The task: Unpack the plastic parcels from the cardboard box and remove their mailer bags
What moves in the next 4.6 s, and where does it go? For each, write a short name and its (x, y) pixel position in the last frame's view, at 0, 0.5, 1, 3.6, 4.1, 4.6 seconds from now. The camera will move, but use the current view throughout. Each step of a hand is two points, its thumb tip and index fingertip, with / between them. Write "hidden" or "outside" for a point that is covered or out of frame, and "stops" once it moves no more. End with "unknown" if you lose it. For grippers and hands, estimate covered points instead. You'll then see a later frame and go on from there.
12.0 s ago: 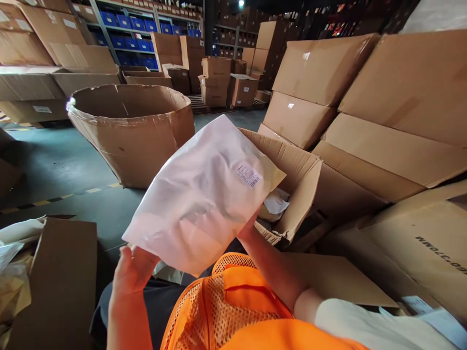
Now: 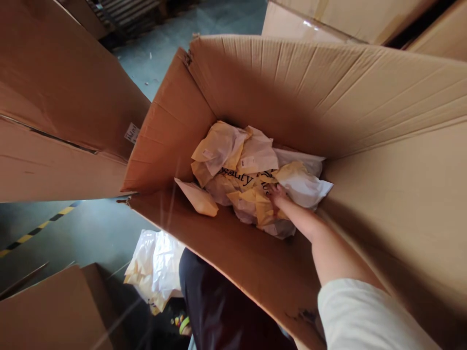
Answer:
large cream parcel with barcode label: (255, 206) (245, 200) (207, 175) hidden hidden hidden
white parcel with black print: hidden hidden (254, 262) (211, 342) (216, 316) (222, 290)
small white and yellow parcel: (301, 185) (312, 206) (343, 262) outside outside outside

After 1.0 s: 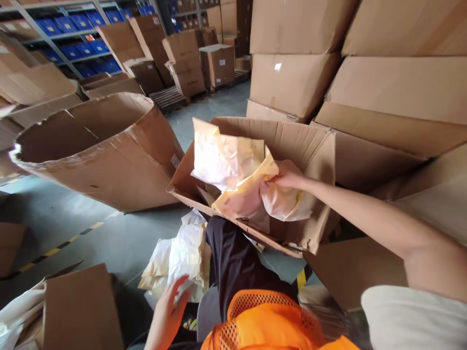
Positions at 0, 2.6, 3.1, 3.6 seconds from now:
large cream parcel with barcode label: (225, 158) hidden (150, 324) outside
white parcel with black print: (244, 196) (225, 247) (228, 230) (231, 216)
small white and yellow parcel: (286, 199) (301, 274) (300, 263) (299, 267)
right hand: (264, 182)/(265, 175) (258, 248)/(233, 236) (251, 242)/(237, 234) (252, 247)/(242, 242)

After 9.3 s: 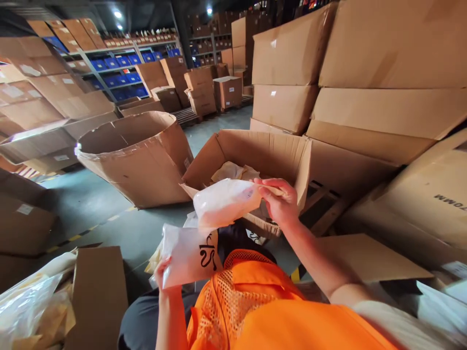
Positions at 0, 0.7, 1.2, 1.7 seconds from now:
small white and yellow parcel: (228, 201) (208, 225) (212, 219) outside
right hand: (258, 190)/(261, 185) (251, 225)/(258, 225) (230, 210)/(235, 211) outside

